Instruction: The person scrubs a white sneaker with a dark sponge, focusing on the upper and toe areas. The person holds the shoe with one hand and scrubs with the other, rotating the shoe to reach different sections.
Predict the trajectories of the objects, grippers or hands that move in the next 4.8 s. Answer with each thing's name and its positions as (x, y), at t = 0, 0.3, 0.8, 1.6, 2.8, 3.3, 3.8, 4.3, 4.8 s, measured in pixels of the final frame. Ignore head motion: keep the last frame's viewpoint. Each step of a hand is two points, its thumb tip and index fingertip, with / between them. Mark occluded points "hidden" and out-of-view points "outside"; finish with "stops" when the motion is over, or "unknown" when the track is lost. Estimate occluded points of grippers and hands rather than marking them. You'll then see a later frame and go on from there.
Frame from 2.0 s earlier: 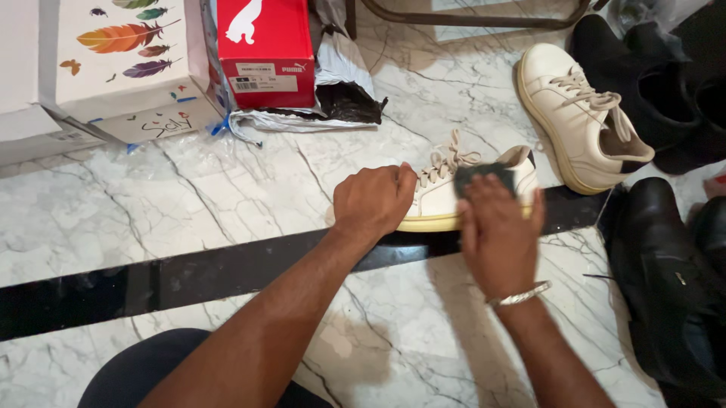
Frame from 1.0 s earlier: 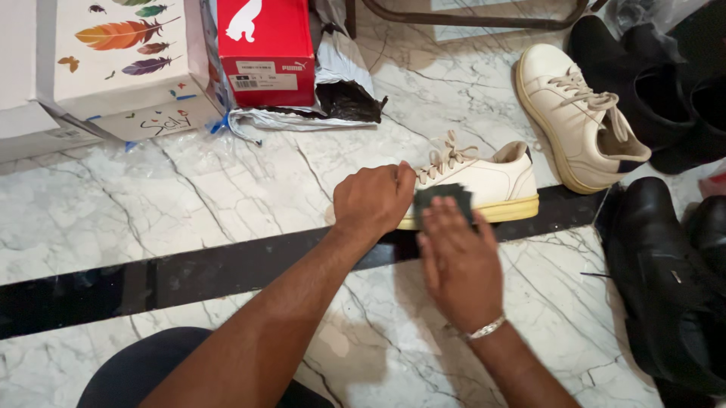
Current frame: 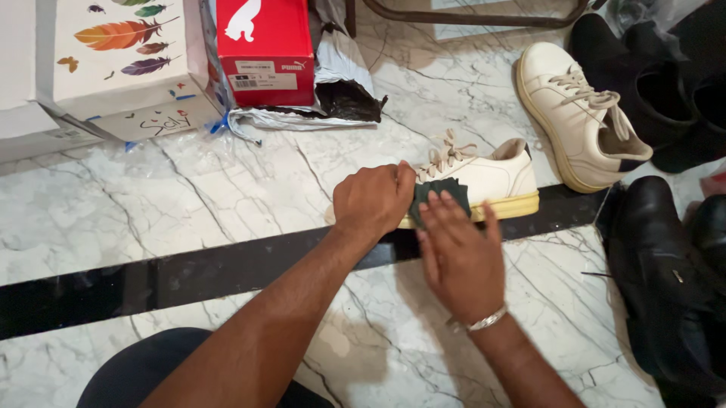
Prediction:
white sneaker with yellow sole: (450, 177) (431, 192) (449, 171) (453, 170) (446, 191) (439, 191) (453, 168) (454, 176) (449, 172)
dark green scrub sponge: (439, 197) (461, 189) (442, 191) (447, 188) (501, 181) (477, 178) (444, 187) (440, 197) (436, 193)
right hand: (426, 235)/(424, 209) (439, 221)/(443, 195) (425, 229)/(423, 204) (428, 220)/(424, 199) (477, 204)/(484, 182) (455, 206)/(457, 186) (426, 222)/(422, 200) (420, 238)/(419, 211) (421, 233)/(419, 205)

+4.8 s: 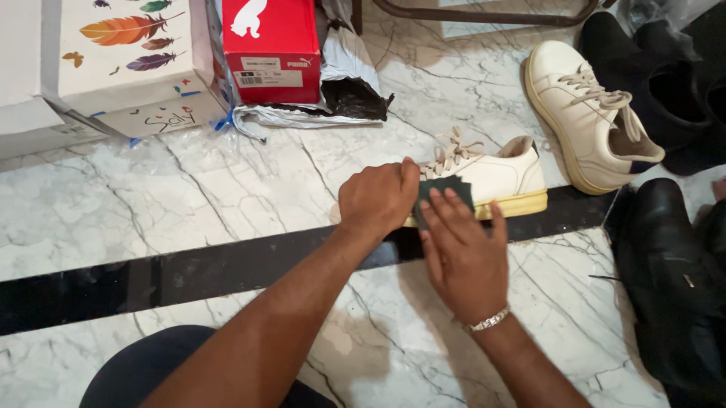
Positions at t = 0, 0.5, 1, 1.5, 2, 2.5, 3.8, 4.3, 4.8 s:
white sneaker with yellow sole: (456, 173) (460, 173) (463, 174) (467, 180) (463, 188) (468, 179) (471, 178) (469, 188) (471, 197)
dark green scrub sponge: (444, 194) (434, 197) (441, 196) (444, 197) (441, 209) (450, 198) (444, 200) (429, 202) (425, 201)
left hand: (409, 163)/(403, 193) (395, 159)/(396, 185) (403, 164)/(401, 191) (405, 166)/(406, 188) (408, 166)/(406, 191) (410, 167)/(407, 192) (412, 158)/(411, 183) (396, 164)/(392, 188) (412, 216)/(402, 195)
right hand: (427, 233)/(425, 206) (417, 232)/(415, 205) (420, 227)/(427, 196) (434, 220)/(430, 194) (436, 230)/(428, 214) (446, 223)/(441, 201) (432, 231)/(434, 202) (429, 231)/(420, 200) (427, 232)/(414, 205)

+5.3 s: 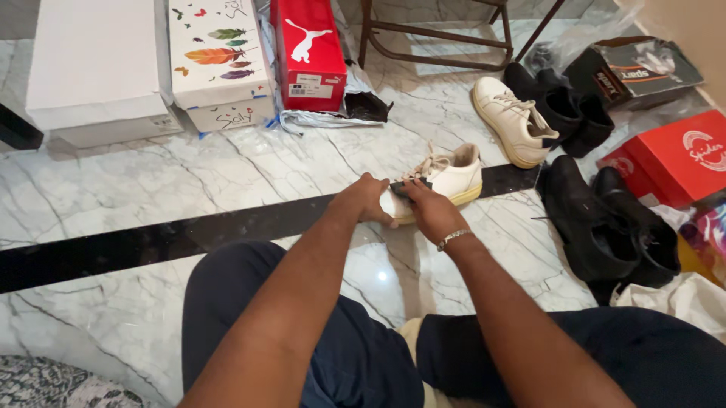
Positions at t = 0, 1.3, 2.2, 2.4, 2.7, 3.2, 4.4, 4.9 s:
dark green scrub sponge: (408, 187) (446, 172) (417, 181) (418, 181) (413, 184) (431, 176) (415, 181) (408, 186)
left hand: (391, 229)/(386, 185) (421, 214)/(413, 176) (413, 206)/(399, 170) (410, 206)/(400, 187) (407, 206)/(398, 190) (407, 207)/(396, 189) (403, 205)/(393, 184) (401, 207)/(395, 181)
right hand: (413, 202)/(402, 187) (442, 172)/(453, 165) (428, 197)/(416, 173) (428, 198)/(416, 175) (424, 207)/(410, 184) (430, 194)/(423, 171) (412, 199)/(412, 178) (407, 202)/(407, 184)

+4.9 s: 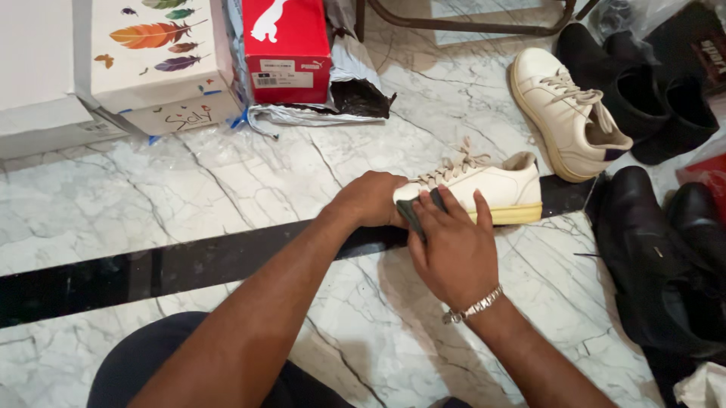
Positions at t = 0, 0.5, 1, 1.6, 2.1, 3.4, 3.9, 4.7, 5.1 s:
dark green scrub sponge: (417, 210) (428, 195) (431, 194) (428, 211) (408, 200) (433, 192) (426, 200) (417, 199) (418, 201)
right hand: (415, 232)/(417, 206) (425, 215)/(426, 184) (425, 215)/(429, 181) (430, 233)/(434, 206) (425, 236)/(412, 199) (427, 211)/(429, 186) (425, 224)/(427, 195) (417, 223)/(416, 195) (420, 226)/(419, 200)

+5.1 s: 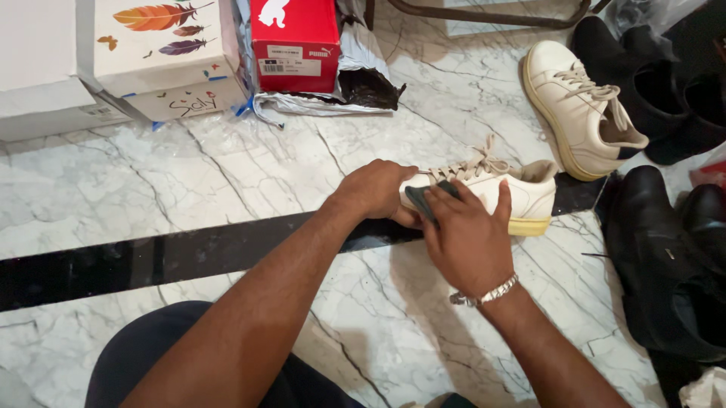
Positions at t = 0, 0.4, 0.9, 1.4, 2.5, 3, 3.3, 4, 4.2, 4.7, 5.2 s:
white sneaker with yellow sole: (481, 190) (477, 175) (456, 195) (479, 192) (452, 194) (476, 189) (470, 203) (469, 197) (468, 198) (469, 193) (469, 192)
dark green scrub sponge: (427, 197) (447, 189) (478, 185) (429, 204) (471, 205) (460, 205) (431, 222) (430, 215) (429, 217) (435, 216) (453, 210)
left hand: (418, 230)/(412, 173) (421, 230)/(415, 178) (420, 233)/(414, 174) (417, 232)/(414, 177) (417, 232)/(411, 171) (426, 205)/(418, 172) (422, 203)/(419, 168) (422, 201)/(419, 167) (423, 201)/(420, 168) (426, 196)/(419, 166) (436, 200)/(414, 175)
right hand: (429, 223)/(428, 196) (447, 212)/(450, 189) (474, 209)/(479, 185) (429, 228)/(430, 201) (481, 188)/(476, 188) (458, 210)/(467, 193) (430, 253)/(433, 212) (438, 238)/(433, 204) (435, 242)/(433, 206) (442, 241)/(434, 205) (454, 227)/(456, 204)

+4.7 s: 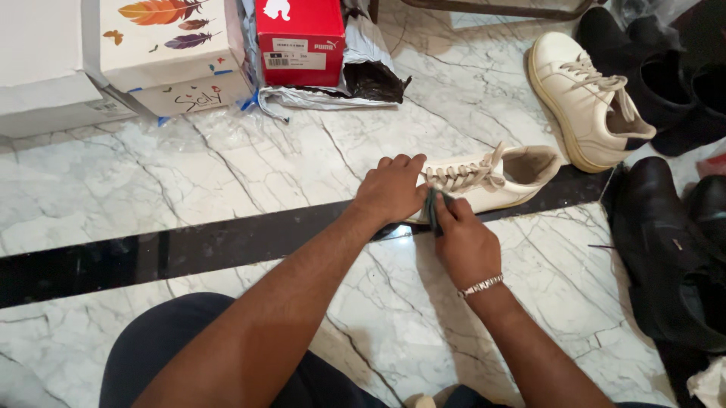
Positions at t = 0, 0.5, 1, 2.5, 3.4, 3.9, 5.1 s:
dark green scrub sponge: (437, 207) (454, 200) (446, 204) (451, 206) (494, 195) (450, 209) (451, 203)
left hand: (427, 188)/(420, 157) (437, 191)/(415, 166) (432, 187)/(416, 162) (434, 187)/(423, 160) (455, 188)/(430, 159) (443, 185)/(433, 163) (435, 188)/(436, 163)
right hand: (444, 231)/(436, 196) (456, 218)/(458, 194) (440, 231)/(446, 197) (454, 232)/(451, 195) (507, 198)/(499, 195) (446, 233)/(446, 206) (454, 223)/(452, 194)

